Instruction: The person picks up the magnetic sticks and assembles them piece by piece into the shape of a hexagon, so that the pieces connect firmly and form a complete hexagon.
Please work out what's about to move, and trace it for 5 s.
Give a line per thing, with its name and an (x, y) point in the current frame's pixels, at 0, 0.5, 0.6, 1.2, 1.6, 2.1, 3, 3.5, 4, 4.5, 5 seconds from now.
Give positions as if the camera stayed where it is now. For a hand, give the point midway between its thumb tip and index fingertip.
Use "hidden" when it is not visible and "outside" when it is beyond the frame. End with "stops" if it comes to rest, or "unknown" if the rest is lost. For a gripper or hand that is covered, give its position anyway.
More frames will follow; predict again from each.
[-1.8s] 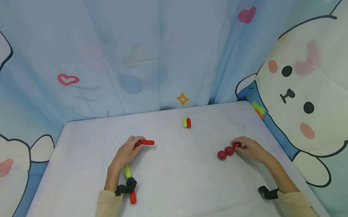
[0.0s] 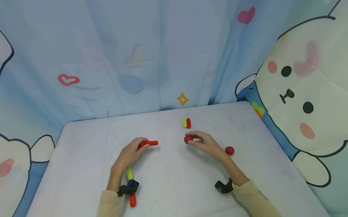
red magnetic ball: (188, 139) (176, 140) (173, 140) (168, 141) (167, 142) (166, 143) (164, 145) stops
right hand: (196, 138) (184, 138) (182, 139) (176, 139) (175, 140) (174, 140) (178, 140) (180, 140) (185, 136) (188, 134) (190, 133)

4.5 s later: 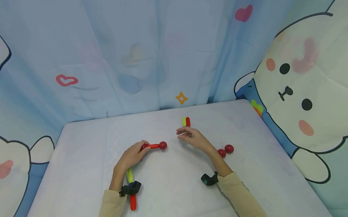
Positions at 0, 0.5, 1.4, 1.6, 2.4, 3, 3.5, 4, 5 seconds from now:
red magnetic stick: (188, 122) (188, 122) (188, 122) (188, 122) (188, 120) (190, 122) (192, 121) (180, 123) (180, 125)
right hand: (187, 133) (189, 132) (198, 126) (198, 126) (196, 119) (197, 121) (200, 121) (192, 123) (192, 124)

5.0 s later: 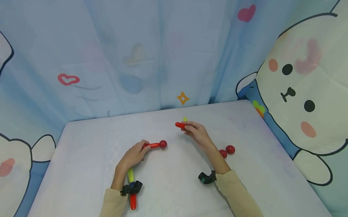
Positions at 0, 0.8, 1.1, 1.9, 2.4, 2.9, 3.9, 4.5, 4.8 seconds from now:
red magnetic stick: (181, 125) (176, 132) (176, 133) (172, 140) (172, 141) (171, 141) (170, 143) (168, 145) (167, 145)
right hand: (193, 124) (189, 130) (189, 131) (184, 137) (184, 139) (184, 139) (180, 143) (178, 145) (177, 145)

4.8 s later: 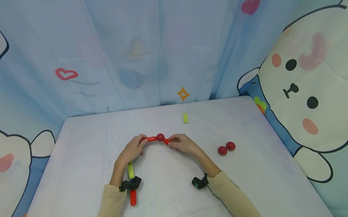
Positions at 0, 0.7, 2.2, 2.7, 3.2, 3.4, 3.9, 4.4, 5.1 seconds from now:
chain of magnetic sticks and balls: (130, 170) (131, 172) (130, 176) (129, 177) (128, 178) (128, 178) (127, 178) stops
red magnetic ball: (160, 137) (160, 139) (157, 141) (155, 139) (152, 139) (151, 139) (148, 140) (145, 140) hidden
red magnetic stick: (167, 142) (167, 142) (165, 144) (164, 142) (161, 143) (160, 142) (158, 142) (154, 142) (150, 138)

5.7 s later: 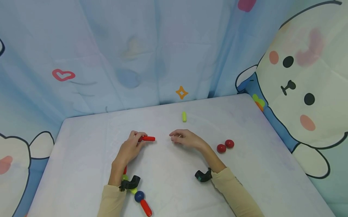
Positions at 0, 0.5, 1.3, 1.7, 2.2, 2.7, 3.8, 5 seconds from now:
red magnetic ball: (229, 144) (229, 144) (229, 144) (230, 144) (230, 143) (213, 130) (167, 135) (164, 139)
right hand: (180, 137) (184, 133) (231, 136) (234, 143) (235, 141) (220, 128) (175, 134) (172, 138)

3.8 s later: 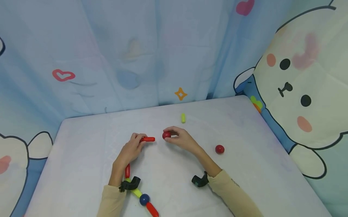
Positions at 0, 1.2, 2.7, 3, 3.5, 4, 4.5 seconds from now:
red magnetic ball: (166, 136) (163, 140) (163, 140) (163, 140) (162, 141) (160, 143) (155, 139)
right hand: (174, 135) (171, 138) (172, 138) (171, 139) (171, 139) (171, 141) (182, 129)

